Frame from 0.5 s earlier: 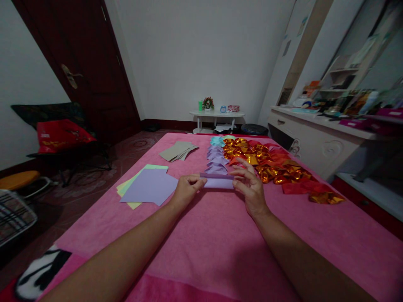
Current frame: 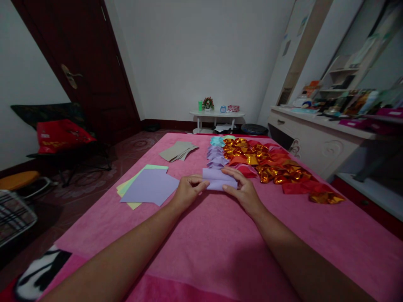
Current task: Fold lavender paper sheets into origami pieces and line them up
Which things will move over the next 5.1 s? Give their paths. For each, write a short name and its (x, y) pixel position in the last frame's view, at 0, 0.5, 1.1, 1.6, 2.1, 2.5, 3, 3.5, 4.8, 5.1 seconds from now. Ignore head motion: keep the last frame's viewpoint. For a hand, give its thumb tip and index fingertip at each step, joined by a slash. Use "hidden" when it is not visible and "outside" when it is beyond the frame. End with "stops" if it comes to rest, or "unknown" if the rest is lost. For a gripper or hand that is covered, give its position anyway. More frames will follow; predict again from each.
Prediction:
left hand: (209, 182)/(206, 192) (209, 182)/(207, 189) (207, 181)/(207, 184) (207, 179)/(206, 183) (204, 177)/(204, 181) (203, 181)/(201, 186) (200, 190)/(200, 191) (204, 194)/(216, 196) (212, 197)/(212, 192) (208, 193)/(209, 190)
right hand: (223, 186)/(222, 172) (228, 182)/(227, 185) (228, 182)/(227, 179) (229, 181)/(233, 181) (231, 179)/(234, 180) (228, 182)/(233, 185) (229, 188)/(230, 188) (229, 189)/(228, 187) (215, 186)/(217, 171) (188, 203)/(202, 175)

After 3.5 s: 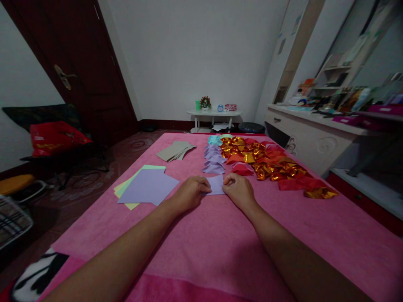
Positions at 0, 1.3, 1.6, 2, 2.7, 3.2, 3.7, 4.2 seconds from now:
folded lavender paper sheet: (213, 185) (214, 186) (217, 186) (213, 187) (217, 181) (212, 184) (207, 186) (204, 201)
left hand: (202, 193)/(214, 195) (209, 195)/(210, 190) (206, 191)/(207, 189) (202, 198)/(208, 189) (217, 191)/(212, 192) (205, 186)/(203, 188) (195, 185)/(197, 184) (199, 211)/(202, 212)
right hand: (227, 187)/(225, 185) (212, 185)/(214, 170) (185, 202)/(200, 174) (214, 204)/(217, 180) (221, 193)/(218, 193) (222, 190)/(224, 193) (219, 194)/(218, 197) (226, 208)/(215, 205)

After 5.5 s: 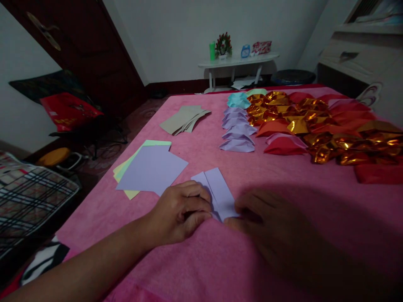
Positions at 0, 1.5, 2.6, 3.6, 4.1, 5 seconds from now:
folded lavender paper sheet: (216, 193) (216, 193) (220, 195) (235, 199) stops
left hand: (211, 215)/(215, 218) (210, 211)/(203, 214) (222, 210)/(215, 212) (224, 241)/(235, 224) (220, 241)/(232, 234) (223, 222)/(229, 231)
right hand: (242, 223)/(230, 228) (241, 223)/(223, 219) (248, 213)/(231, 208) (244, 223)/(242, 228) (246, 219)/(248, 227) (243, 226)/(246, 232)

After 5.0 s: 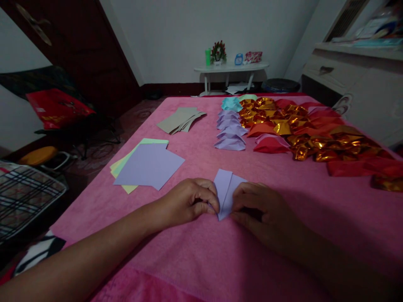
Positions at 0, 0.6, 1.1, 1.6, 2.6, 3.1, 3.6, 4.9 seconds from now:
folded lavender paper sheet: (226, 192) (227, 191) (226, 191) (226, 190) (228, 192) (208, 190) (214, 189) (216, 190)
left hand: (217, 209)/(222, 216) (223, 209)/(218, 203) (224, 206)/(222, 208) (229, 219)/(221, 203) (214, 207)/(219, 216) (227, 220)/(225, 225) (219, 220)/(226, 222) (209, 209)/(216, 210)
right hand: (234, 213)/(236, 217) (235, 205)/(237, 211) (235, 207)/(237, 211) (236, 211)/(237, 214) (237, 222)/(224, 224) (239, 218)/(229, 215) (238, 211)/(236, 213) (238, 212)/(223, 217)

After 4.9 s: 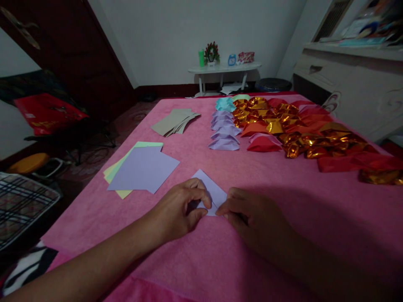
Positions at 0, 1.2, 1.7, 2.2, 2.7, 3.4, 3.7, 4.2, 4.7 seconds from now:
folded lavender paper sheet: (210, 191) (221, 186) (221, 186) (221, 186) (221, 186) (222, 187) (223, 189) (236, 190) (239, 183)
left hand: (204, 210)/(211, 211) (215, 216)/(218, 212) (213, 219)/(224, 209) (203, 215)/(222, 211) (205, 217)/(219, 215) (212, 222)/(224, 216) (217, 223)/(223, 217) (226, 206)/(216, 190) (221, 176)/(214, 182)
right hand: (233, 212)/(218, 217) (232, 203)/(230, 209) (231, 204)/(231, 207) (231, 206)/(231, 211) (228, 204)/(231, 206) (231, 194)/(231, 190) (220, 172)/(222, 157) (235, 172)/(241, 174) (250, 171)/(255, 177)

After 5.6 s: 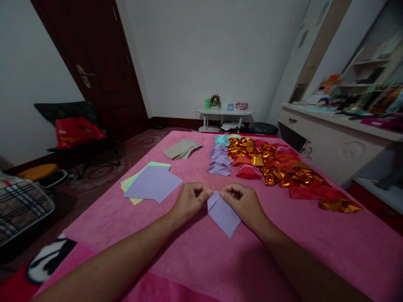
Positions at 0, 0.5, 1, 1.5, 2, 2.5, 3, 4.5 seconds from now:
folded lavender paper sheet: (224, 212) (204, 220) (217, 213) (216, 212) (216, 209) (216, 208) (215, 207) (214, 200)
left hand: (214, 191)/(210, 201) (213, 198)/(205, 199) (222, 194)/(224, 197) (211, 212)/(216, 213) (203, 226)/(214, 223) (205, 226)/(212, 226) (207, 226)/(216, 225) (203, 219)/(214, 212)
right hand: (221, 193)/(223, 197) (224, 199)/(216, 194) (230, 215)/(220, 215) (238, 227)/(218, 219) (224, 222)/(219, 223) (223, 218)/(225, 221) (224, 218)/(224, 220) (228, 213)/(219, 215)

